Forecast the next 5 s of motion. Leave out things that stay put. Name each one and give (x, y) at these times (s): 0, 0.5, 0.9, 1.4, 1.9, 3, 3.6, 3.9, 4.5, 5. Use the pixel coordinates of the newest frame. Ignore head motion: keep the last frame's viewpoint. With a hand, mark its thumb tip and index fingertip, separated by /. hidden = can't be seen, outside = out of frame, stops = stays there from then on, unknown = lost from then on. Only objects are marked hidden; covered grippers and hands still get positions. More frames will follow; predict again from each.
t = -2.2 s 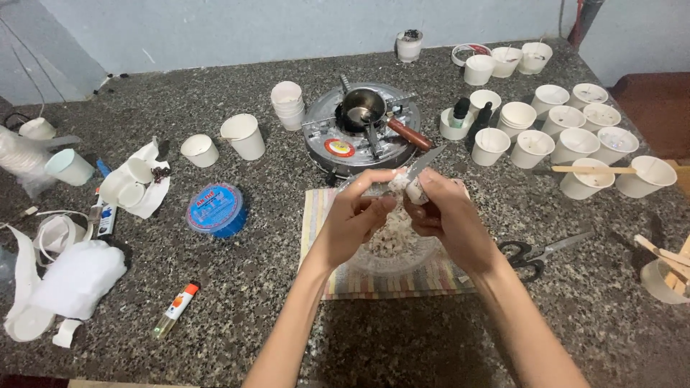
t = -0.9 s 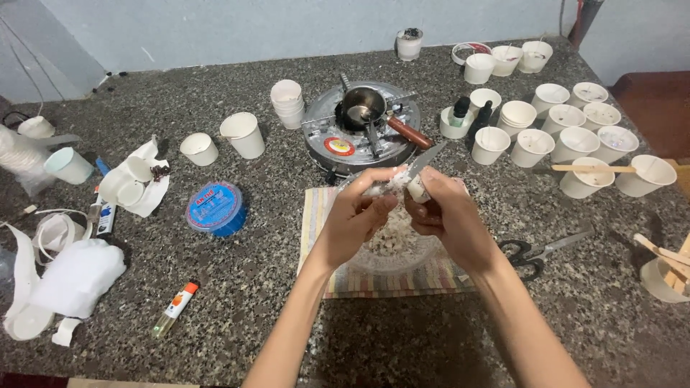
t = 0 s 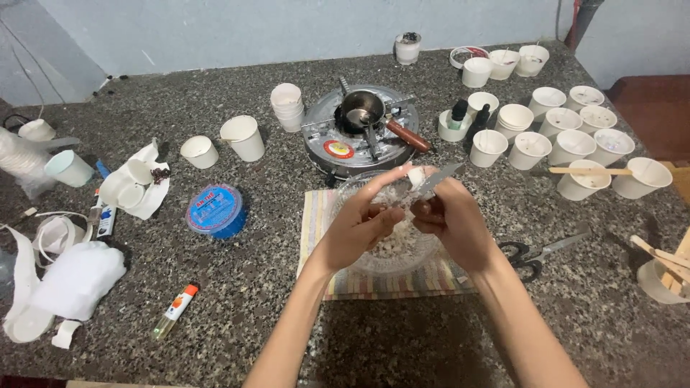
knife with yellow handle: (417, 193) (402, 184) (419, 192) (419, 195) (407, 189) (420, 195) (405, 188) (403, 186) (403, 187) (380, 204)
left hand: (406, 208)/(412, 168) (394, 198)/(403, 179) (407, 211)/(412, 171) (408, 208)/(414, 167) (400, 202)/(408, 177) (406, 211)/(411, 169) (396, 200)/(405, 180) (393, 198)/(402, 182) (394, 202)/(393, 164) (383, 202)/(393, 203)
right hand: (421, 176)/(405, 185) (419, 179)/(402, 186) (424, 175)/(408, 182) (423, 172)/(403, 181) (418, 182)/(396, 183) (419, 174)/(407, 185) (420, 183)/(398, 181) (418, 184)/(393, 175) (433, 176)/(413, 182) (442, 168)/(418, 167)

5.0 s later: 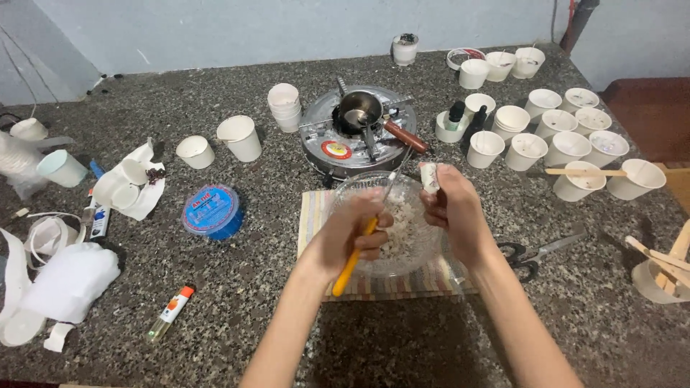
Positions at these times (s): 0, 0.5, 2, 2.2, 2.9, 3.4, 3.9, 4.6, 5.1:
knife with yellow handle: (379, 205) (418, 206) (419, 201) (411, 198) (418, 203) (411, 196) (400, 190) (418, 203) (402, 193)
white speckled wax piece: (429, 179) (424, 180) (419, 183) (417, 184) (421, 183) (418, 187) (414, 194) (419, 181) (420, 191)
left hand: (382, 203)/(392, 204) (413, 227)/(409, 171) (408, 221)/(411, 169) (402, 215)/(408, 172) (406, 221)/(412, 172) (402, 213)/(410, 174) (395, 204)/(404, 180) (407, 222)/(408, 168) (398, 206)/(405, 173)
right hand: (441, 169)/(416, 168) (427, 173)/(412, 183) (421, 177)/(419, 189) (417, 178)/(416, 187) (426, 173)/(415, 185) (418, 180)/(412, 186) (415, 178)/(406, 186) (418, 172)/(415, 190) (408, 185)/(404, 183)

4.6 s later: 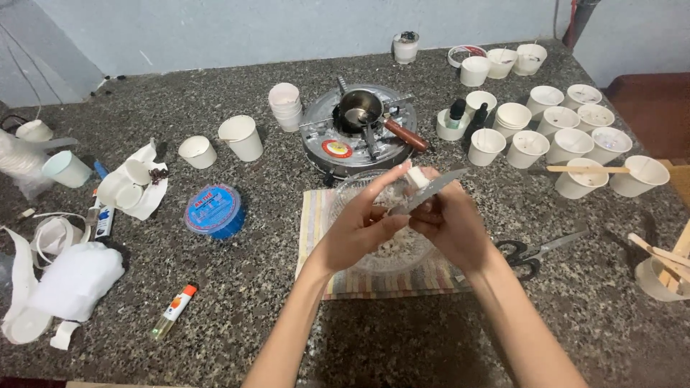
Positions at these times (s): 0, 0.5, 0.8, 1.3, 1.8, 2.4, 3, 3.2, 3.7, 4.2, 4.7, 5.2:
knife with yellow handle: (417, 200) (401, 191) (396, 187) (416, 202) (407, 196) (397, 186) (413, 200) (406, 195) (410, 196) (412, 199) (400, 190) (419, 205)
left hand: (406, 219)/(407, 166) (397, 204)/(404, 171) (393, 200)/(401, 174) (408, 221)/(407, 165) (403, 210)/(408, 169) (395, 200)/(402, 173) (407, 216)/(410, 168) (404, 209)/(408, 171) (406, 213)/(409, 172) (406, 214)/(409, 169) (397, 203)/(404, 176) (411, 224)/(409, 172)
right hand: (417, 170)/(414, 188) (407, 183)/(403, 181) (410, 179)/(390, 172) (418, 168)/(412, 184) (410, 180)/(410, 183) (412, 182)/(393, 171) (419, 170)/(418, 189) (415, 172)/(409, 189) (418, 171)/(407, 187) (417, 172)/(415, 186) (419, 180)/(397, 172) (427, 174)/(416, 184)

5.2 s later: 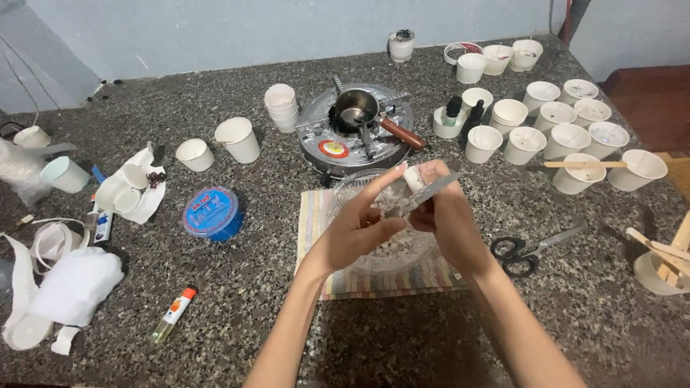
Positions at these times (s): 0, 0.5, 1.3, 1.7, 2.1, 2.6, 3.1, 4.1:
knife with yellow handle: (414, 203) (407, 197) (404, 193) (416, 200) (401, 191) (409, 198) (420, 205) (394, 189)
left hand: (406, 222)/(404, 170) (402, 215)/(404, 169) (402, 210)/(404, 171) (406, 219)/(405, 167) (398, 205)/(400, 172) (404, 215)/(405, 170) (407, 224)/(405, 168) (391, 203)/(397, 175)
right hand: (422, 172)/(411, 182) (415, 174)/(410, 187) (417, 172)/(409, 187) (420, 170)/(418, 182) (407, 174)/(410, 181) (417, 172)/(413, 185) (421, 170)/(414, 183) (413, 176)/(404, 182)

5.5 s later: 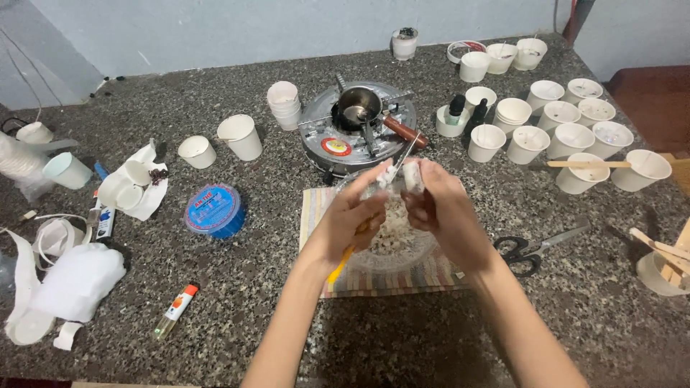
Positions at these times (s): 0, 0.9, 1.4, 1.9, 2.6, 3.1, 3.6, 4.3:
knife with yellow handle: (384, 186) (386, 183) (401, 189) (398, 189) (406, 195) (400, 190) (396, 190) (408, 193)
left hand: (382, 191)/(392, 163) (384, 196)/(393, 168) (398, 206)/(402, 165) (396, 201)/(403, 166) (405, 211)/(407, 165) (399, 206)/(403, 174) (402, 204)/(405, 179) (403, 211)/(407, 170)
right hand: (421, 166)/(400, 175) (411, 170)/(404, 176) (420, 179)/(402, 173) (413, 175)/(408, 173) (414, 172)/(413, 172) (411, 189)/(401, 166) (405, 178)/(410, 178) (412, 183)/(409, 173)

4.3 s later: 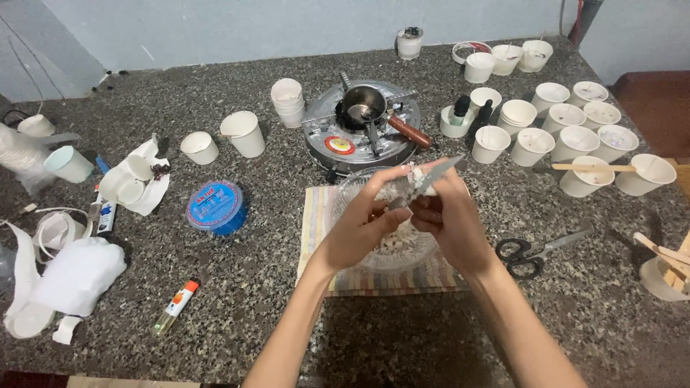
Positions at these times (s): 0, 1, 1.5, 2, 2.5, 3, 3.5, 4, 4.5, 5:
knife with yellow handle: (413, 193) (421, 202) (416, 196) (404, 191) (423, 202) (416, 196) (420, 201) (417, 198) (404, 188) (398, 182)
left hand: (408, 211)/(412, 170) (414, 223)/(414, 167) (410, 214)/(414, 173) (404, 205)/(410, 173) (414, 224)/(416, 166) (409, 214)/(415, 177) (414, 222)/(417, 170) (412, 217)/(416, 169) (402, 204)/(407, 180) (398, 199)/(401, 175)
right hand: (417, 183)/(414, 173) (424, 171)/(415, 179) (417, 177)/(413, 179) (410, 181)/(408, 174) (428, 167)/(415, 178) (417, 182)/(414, 185) (427, 178)/(416, 179) (421, 178)/(415, 182) (411, 197)/(397, 169) (415, 173)/(405, 179)

